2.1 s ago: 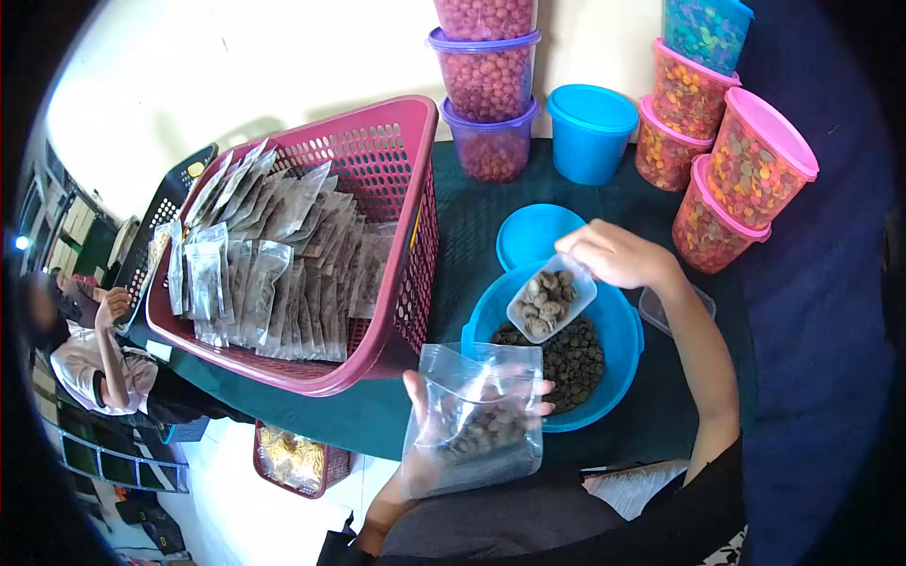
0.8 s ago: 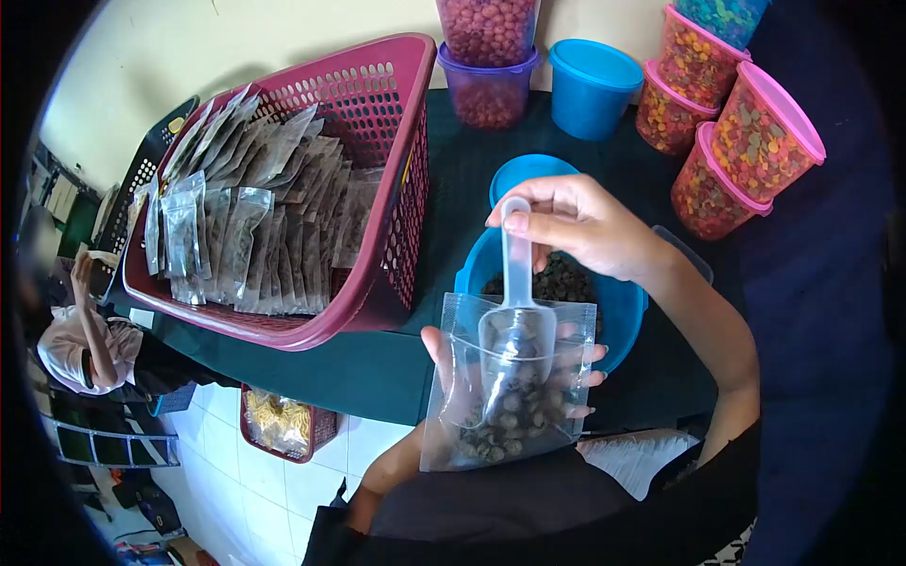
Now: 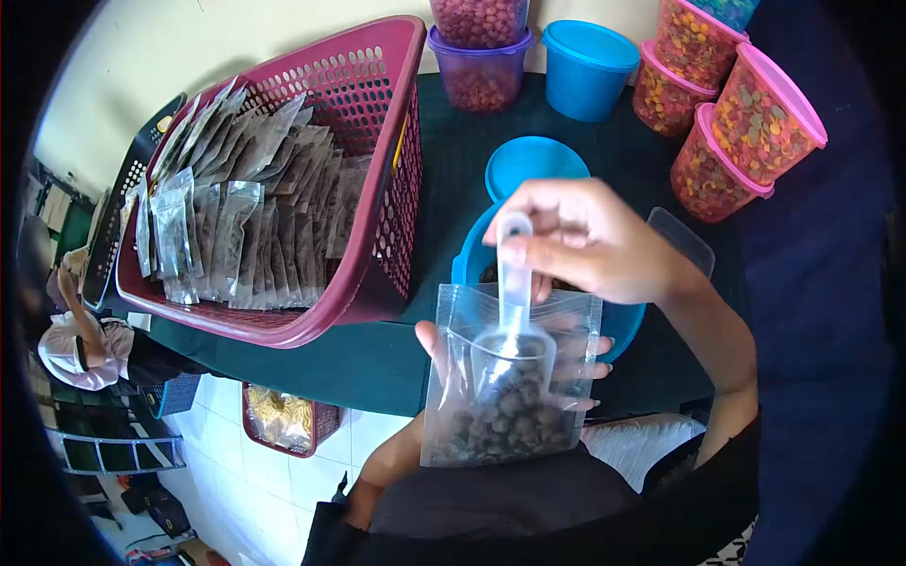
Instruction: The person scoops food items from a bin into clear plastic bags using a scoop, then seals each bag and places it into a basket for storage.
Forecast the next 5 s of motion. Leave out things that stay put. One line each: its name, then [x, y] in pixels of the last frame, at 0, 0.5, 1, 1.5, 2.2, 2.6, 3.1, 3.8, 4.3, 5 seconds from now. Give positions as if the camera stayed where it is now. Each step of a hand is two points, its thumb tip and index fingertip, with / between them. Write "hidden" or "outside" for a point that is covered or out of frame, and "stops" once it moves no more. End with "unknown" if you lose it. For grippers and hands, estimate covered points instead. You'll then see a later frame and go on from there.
clear plastic zip bag: [511, 376] [504, 378] [519, 376] [515, 371] [481, 358] [464, 352] [466, 352] [469, 354] [468, 352] hidden
translucent plastic scoop: [512, 331] [504, 336] [565, 294] [530, 299] [589, 243] [576, 247] [561, 289] [552, 298] [553, 293] [551, 290]
left hand: [407, 318]/[579, 320] [386, 332]/[572, 316] [396, 334]/[592, 321] [393, 369]/[570, 315] unknown
right hand: [504, 255]/[499, 252] [514, 260]/[513, 255] [570, 216]/[547, 203] [530, 217]/[513, 212] [576, 264]/[579, 246] [568, 268]/[573, 256] [561, 313]/[569, 308] [543, 332]/[549, 323] [547, 318]/[552, 309] [574, 294]/[571, 286]

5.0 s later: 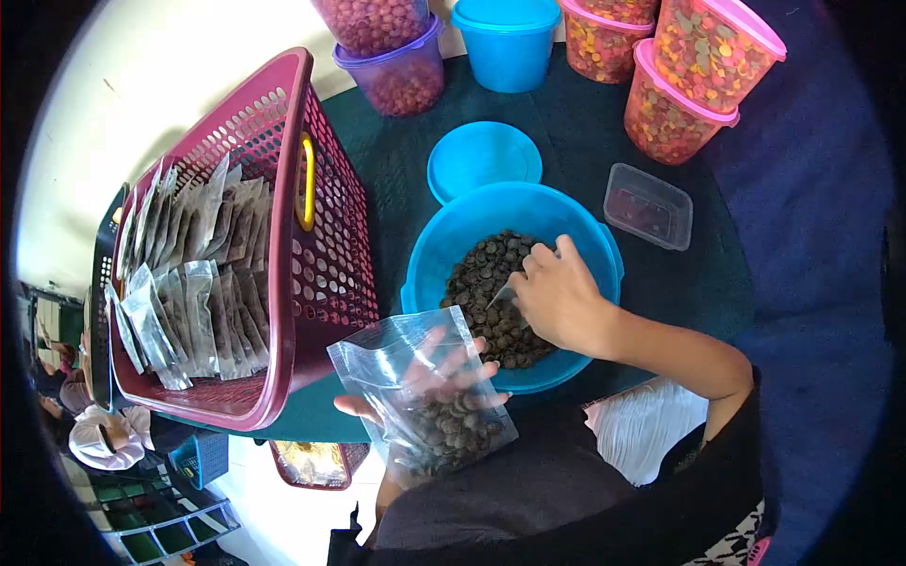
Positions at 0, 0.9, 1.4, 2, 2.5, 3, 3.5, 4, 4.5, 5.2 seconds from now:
clear plastic zip bag: hidden hidden [424, 395] [439, 404] [448, 428] [426, 478] [450, 482] [491, 473] [502, 483] [429, 491]
translucent plastic scoop: [510, 294] [526, 330] [521, 313] [473, 251] [456, 336] [448, 376] [499, 419] [560, 404] [532, 408] [511, 274]
right hand: [534, 293]/[531, 284] [537, 313]/[543, 309] [542, 293]/[549, 289] [446, 211]/[469, 216] [425, 344]/[423, 341] [383, 408]/[384, 403] [455, 454]/[458, 446] [534, 460]/[534, 459] [506, 481]/[501, 475] [514, 406]/[520, 375]

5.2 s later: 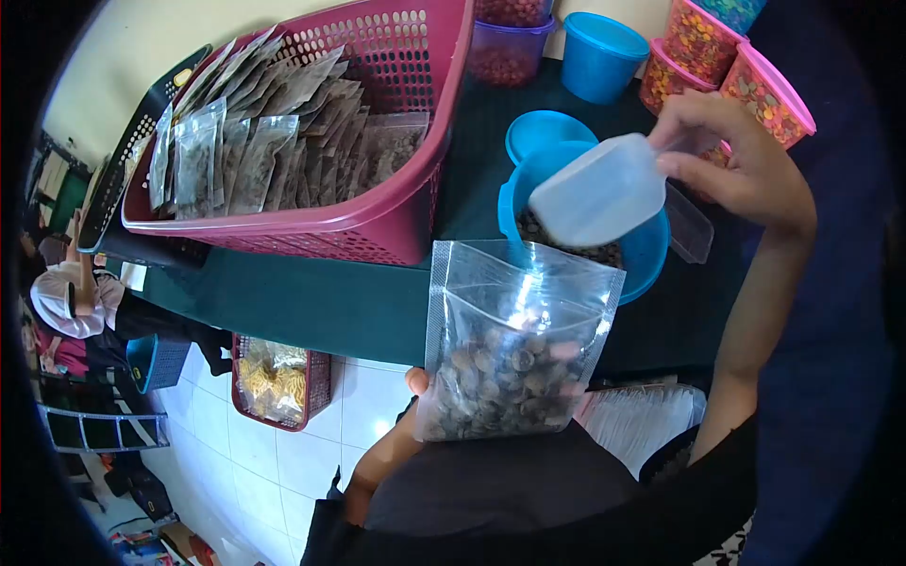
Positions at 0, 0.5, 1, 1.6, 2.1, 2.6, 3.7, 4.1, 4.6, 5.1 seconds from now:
clear plastic zip bag: [515, 342] [496, 326] [531, 294] [581, 250] [416, 340] [332, 392] [400, 381] [455, 333] [512, 266] [513, 258]
translucent plastic scoop: [606, 188] [591, 221] [580, 242] [580, 242] [580, 242] [580, 242] [580, 242] [580, 242] hidden hidden
left hand: [408, 381]/[534, 319] [407, 331]/[494, 287] [448, 284]/[510, 269] [472, 372]/[520, 303] [363, 391]/[376, 358] [292, 415]/[301, 391] [345, 384]/[361, 365] [386, 346]/[401, 325] [442, 289]/[452, 267] [444, 284]/[455, 258]
right hand: [665, 189]/[666, 175] [584, 238]/[589, 231] [583, 314]/[577, 270] [598, 302]/[633, 262] [496, 371]/[499, 326] [411, 415]/[407, 404] [471, 408]/[466, 388] [548, 337]/[538, 312] [594, 249]/[587, 239] [581, 210]/[571, 204]

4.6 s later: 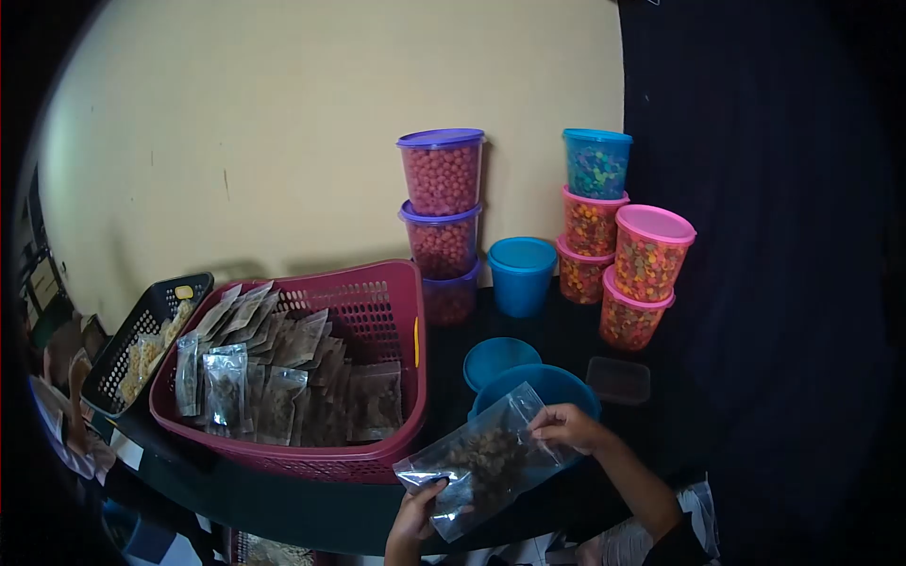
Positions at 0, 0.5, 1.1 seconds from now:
right hand: [535, 434]/[529, 430] [519, 415]/[513, 413] [512, 407]/[510, 407]

